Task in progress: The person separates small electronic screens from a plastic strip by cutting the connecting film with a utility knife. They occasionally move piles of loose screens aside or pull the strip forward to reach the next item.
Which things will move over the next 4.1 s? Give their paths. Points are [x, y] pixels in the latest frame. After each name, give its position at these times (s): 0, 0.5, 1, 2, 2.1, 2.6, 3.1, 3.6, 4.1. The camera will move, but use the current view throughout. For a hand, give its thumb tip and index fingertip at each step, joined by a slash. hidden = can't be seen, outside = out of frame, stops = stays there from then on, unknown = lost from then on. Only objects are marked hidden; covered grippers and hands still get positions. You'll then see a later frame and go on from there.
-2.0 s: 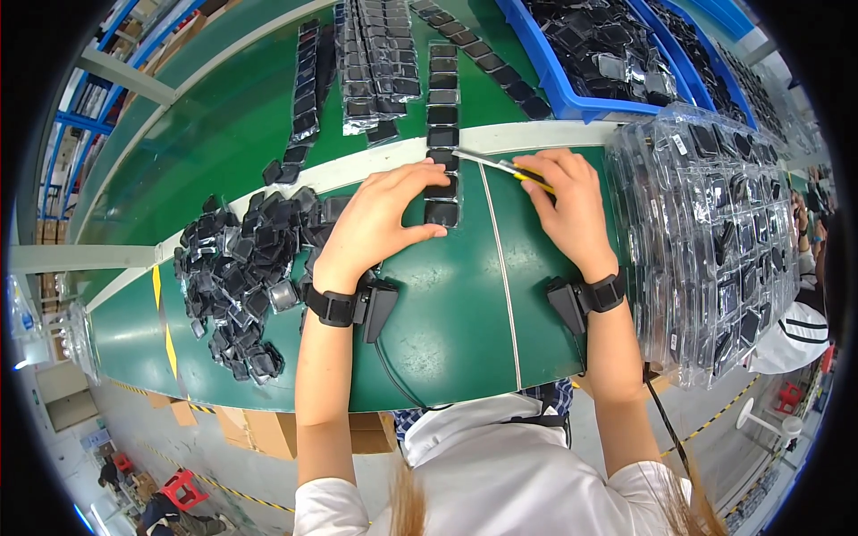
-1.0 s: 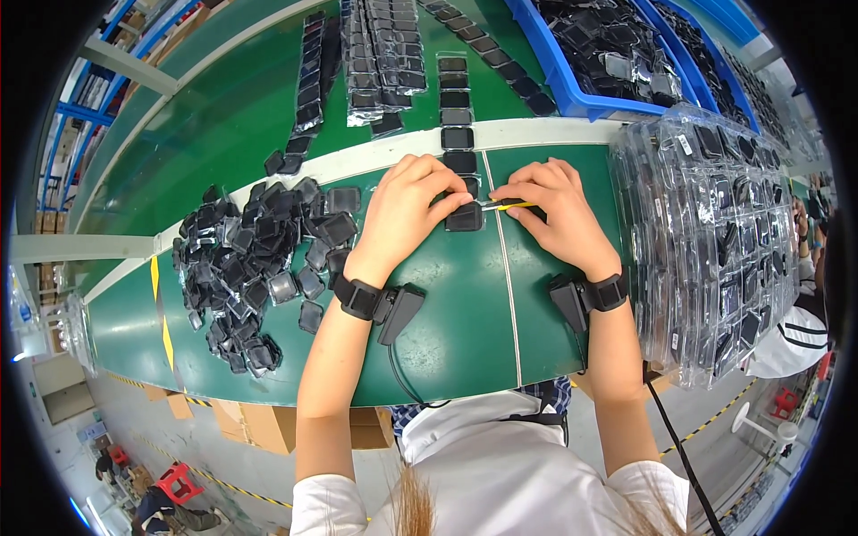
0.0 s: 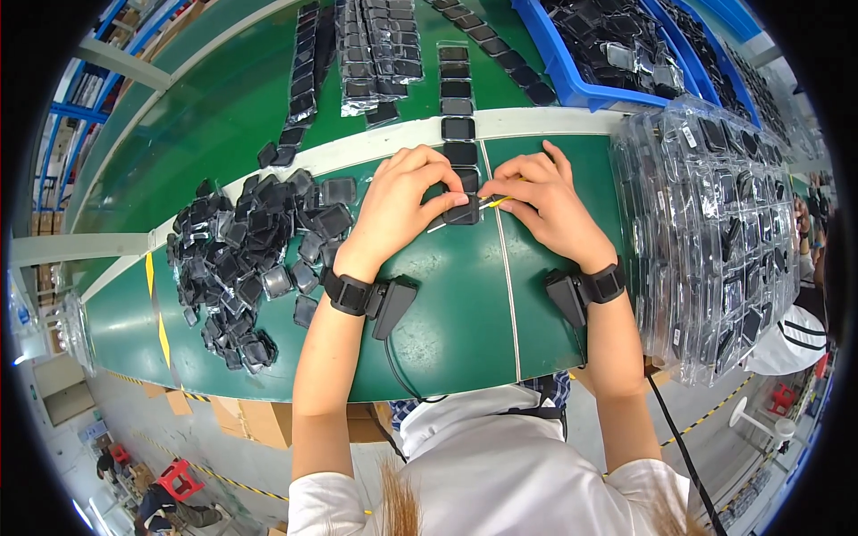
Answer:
yellow and black utility knife: [496, 202] [512, 177] [511, 197] [527, 195] [527, 178] [511, 181] [501, 194] [529, 178] [508, 187]
small black screen: [461, 210] [387, 196] hidden hidden hidden hidden hidden hidden hidden
small black screen: hidden hidden [466, 202] [445, 201] [418, 196] hidden hidden hidden hidden
small black screen: hidden hidden hidden hidden hidden hidden [463, 202] [415, 186] hidden
left hand: [457, 203]/[451, 189] [402, 207]/[402, 159] [452, 210]/[453, 182] [438, 188]/[430, 178] [412, 184]/[405, 174] [459, 218]/[459, 170] [455, 194]/[452, 181] [407, 178]/[400, 170] [451, 220]/[458, 180]
right hand: [503, 206]/[486, 195] [530, 188]/[517, 168] [516, 203]/[500, 189] [539, 198]/[522, 184] [543, 186]/[528, 169] [524, 190]/[509, 171] [513, 198]/[495, 185] [538, 190]/[522, 171] [523, 192]/[506, 172]

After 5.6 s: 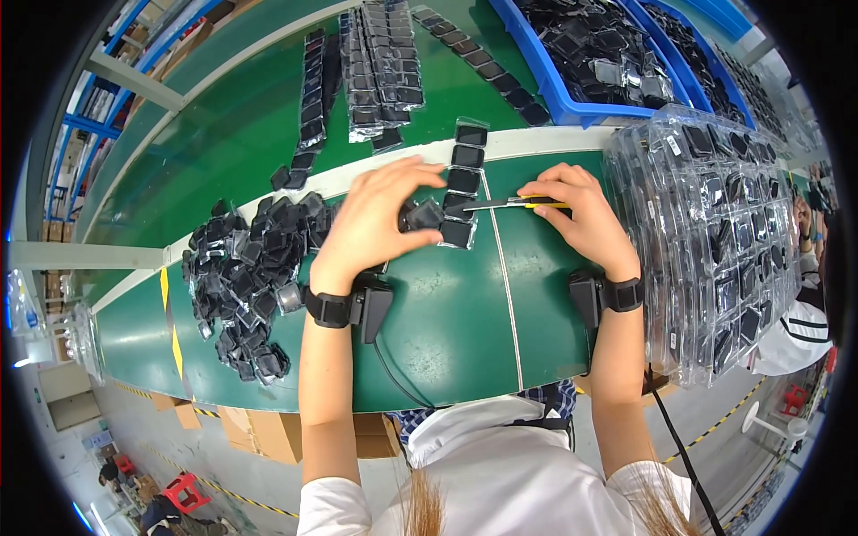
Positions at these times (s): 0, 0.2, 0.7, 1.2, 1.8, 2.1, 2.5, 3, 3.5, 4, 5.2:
yellow and black utility knife: [527, 202] [517, 207] [512, 213] [502, 214] [495, 214] [511, 230] [518, 193] [508, 203] [500, 210] [516, 212] [503, 201]
plastic strip of screens: [464, 182] [461, 185] [449, 181] [449, 181] [452, 185] [448, 185] [430, 174] [456, 178] [463, 189] stops
small black screen: hidden hidden hidden [465, 220] [460, 225] [449, 226] [379, 206] hidden hidden hidden hidden
left hand: [433, 233]/[440, 185] [449, 256]/[462, 193] [462, 224]/[445, 207] [458, 217]/[445, 206] [453, 219]/[446, 208] [444, 218]/[439, 207] [393, 225]/[385, 191] [459, 229]/[455, 197] [459, 207]/[450, 200] [452, 208]/[444, 200] [451, 213]/[444, 199]
right hand: [539, 213]/[523, 193] [533, 215]/[517, 196] [523, 218]/[507, 205] [517, 217]/[499, 205] [503, 216]/[484, 206] [517, 230]/[500, 222] [528, 207]/[512, 190] [519, 211]/[504, 194] [511, 216]/[494, 203] [530, 214]/[513, 204] [516, 205]/[498, 191]

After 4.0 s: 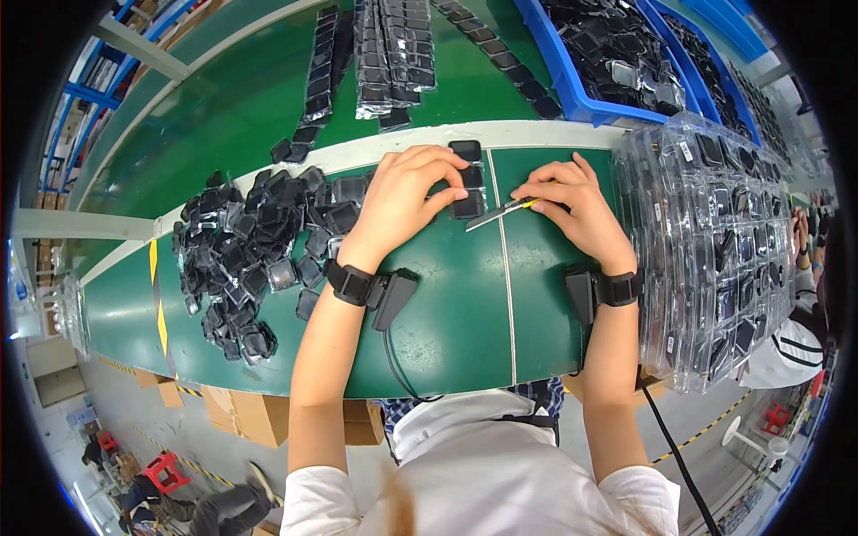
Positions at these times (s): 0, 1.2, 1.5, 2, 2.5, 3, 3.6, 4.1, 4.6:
yellow and black utility knife: [521, 204] [509, 192] [506, 195] [502, 193] [528, 196] [507, 187] [504, 192] [531, 183] [542, 160]
plastic strip of screens: [468, 178] [467, 176] [471, 182] [471, 187] [457, 193] [461, 194] [463, 197] [458, 201] hidden
small black screen: hidden hidden [468, 197] [468, 202] [443, 201] hidden hidden hidden hidden
left hand: [458, 193]/[450, 184] [456, 198]/[450, 183] [464, 188]/[456, 178] [470, 196]/[459, 183] [445, 186]/[434, 177] [451, 221]/[454, 176] [461, 193]/[458, 182] [449, 198]/[453, 186] [421, 195]/[415, 183]
right hand: [535, 207]/[519, 195] [522, 197]/[505, 181] [518, 199]/[501, 185] [510, 197]/[496, 185] [541, 200]/[524, 187] [523, 194]/[507, 177] [514, 196]/[498, 184] [544, 186]/[529, 174] [551, 165]/[540, 148]

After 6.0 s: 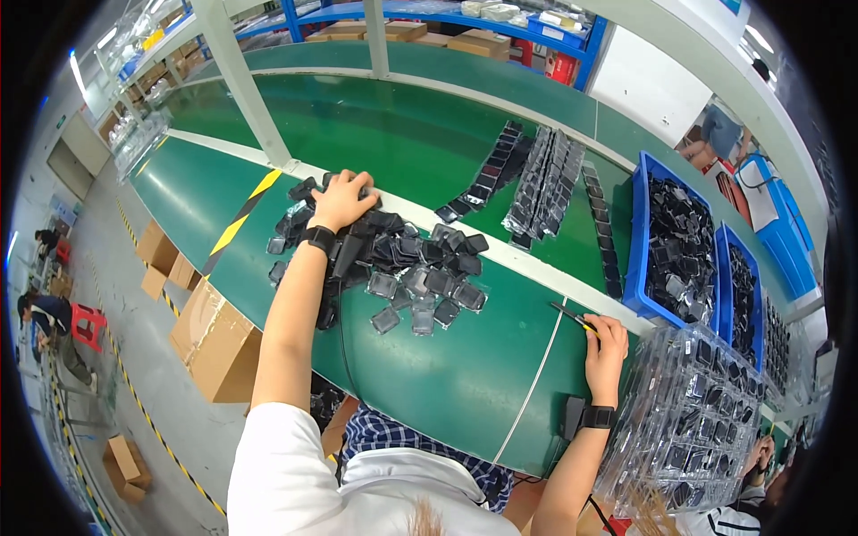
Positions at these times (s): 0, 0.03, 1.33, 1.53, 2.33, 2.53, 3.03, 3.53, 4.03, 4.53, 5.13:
yellow and black utility knife: [583, 323] [581, 323] [573, 316] [570, 311] [547, 302] [551, 313] [563, 308] [559, 284] [610, 299] [604, 319] [578, 310]
plastic strip of screens: [603, 228] [603, 228] [603, 228] [603, 228] [603, 228] [603, 228] [603, 228] [603, 228] [603, 228] [600, 224] [543, 251]
pile of loose black screens: [373, 257] [372, 258] [313, 256] [302, 255] [314, 254] [317, 254] [324, 253] stops
left hand: [376, 199]/[367, 189] [370, 197]/[362, 188] [422, 247]/[420, 229] [398, 237]/[401, 221] [497, 330]/[518, 302] [498, 347]/[521, 323] [503, 367]/[528, 343] [524, 371]/[549, 351] [575, 287]/[585, 256] [601, 284]/[604, 266] [504, 290]/[511, 264]
right hand: [589, 333]/[588, 318] [588, 332]/[587, 317] [578, 324]/[577, 310] [571, 318]/[572, 303] [545, 310]/[549, 301] [548, 318]/[554, 307] [562, 315]/[567, 303] [560, 288]/[564, 275] [607, 298]/[615, 289] [600, 319]/[608, 308] [575, 316]/[584, 306]

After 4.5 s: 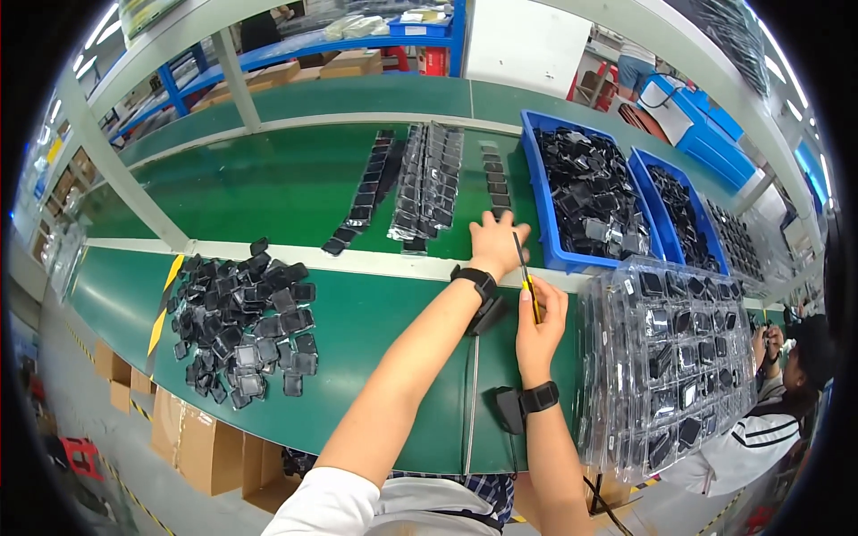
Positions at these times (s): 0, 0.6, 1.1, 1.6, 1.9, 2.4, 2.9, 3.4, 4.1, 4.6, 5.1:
yellow and black utility knife: [531, 289] [500, 291] [467, 265] [427, 242] [423, 294] [418, 307] [414, 306] [406, 300] [428, 294] [410, 298] [409, 306]
plastic strip of screens: [499, 197] [442, 246] [400, 243] [365, 246] [360, 252] [363, 260] [365, 254] [369, 255] [376, 252] stops
small black screen: hidden hidden hidden hidden hidden hidden [378, 312] [379, 314] [348, 294] hidden hidden
left hand: [522, 255]/[519, 237] [418, 299]/[416, 271] [381, 314]/[376, 279] [388, 327]/[381, 283] [373, 333]/[365, 289] [376, 343]/[354, 294] [373, 310]/[368, 293] [374, 310]/[365, 301] [340, 291]/[331, 282] [374, 329]/[375, 287] [379, 302]/[372, 293]
right hand: [526, 292]/[531, 278] [498, 298]/[505, 285] [467, 274]/[471, 259] [428, 251]/[429, 234] [428, 300]/[424, 284] [429, 314]/[414, 301] [428, 314]/[413, 296] [422, 304]/[405, 292] [435, 305]/[424, 292] [422, 305]/[412, 291] [418, 311]/[405, 301]

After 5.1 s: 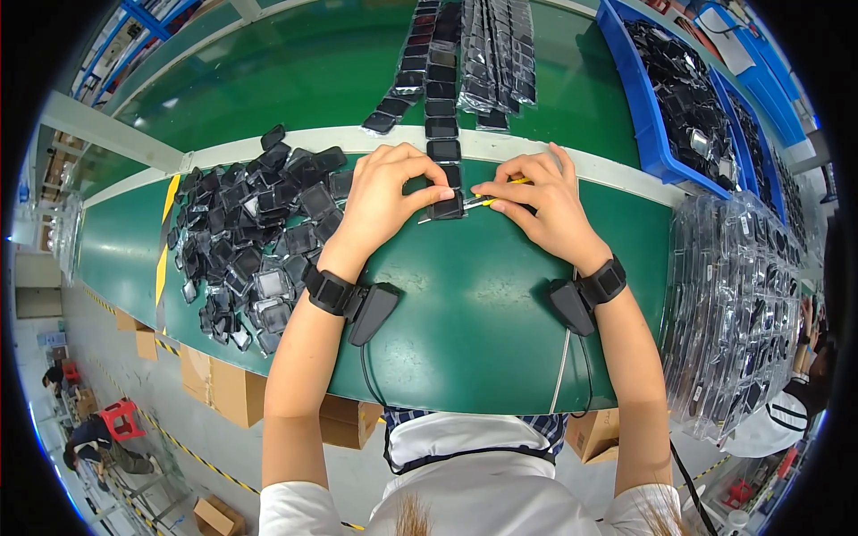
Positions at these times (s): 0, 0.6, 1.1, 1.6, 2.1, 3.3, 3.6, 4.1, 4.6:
yellow and black utility knife: [484, 200] [526, 180] [500, 186] [486, 198] [515, 188] [495, 192] [500, 195] [512, 172] [508, 182]
small black screen: [446, 205] [403, 186] hidden hidden hidden hidden hidden hidden hidden
small black screen: hidden hidden hidden [450, 202] [423, 180] hidden hidden hidden hidden
small black screen: hidden hidden hidden hidden hidden [457, 194] [460, 196] [396, 189] hidden
left hand: [445, 194]/[436, 182] [395, 183]/[388, 165] [444, 209]/[444, 169] [454, 192]/[442, 181] [417, 167]/[408, 163] [453, 186]/[447, 173] [453, 184]/[446, 173] [418, 203]/[417, 154] [452, 183]/[454, 159]
right hand: [496, 206]/[480, 193] [537, 193]/[525, 174] [511, 197]/[499, 178] [496, 207]/[480, 190] [528, 196]/[514, 180] [509, 198]/[491, 183] [511, 196]/[494, 187] [528, 183]/[512, 161] [520, 191]/[504, 175]

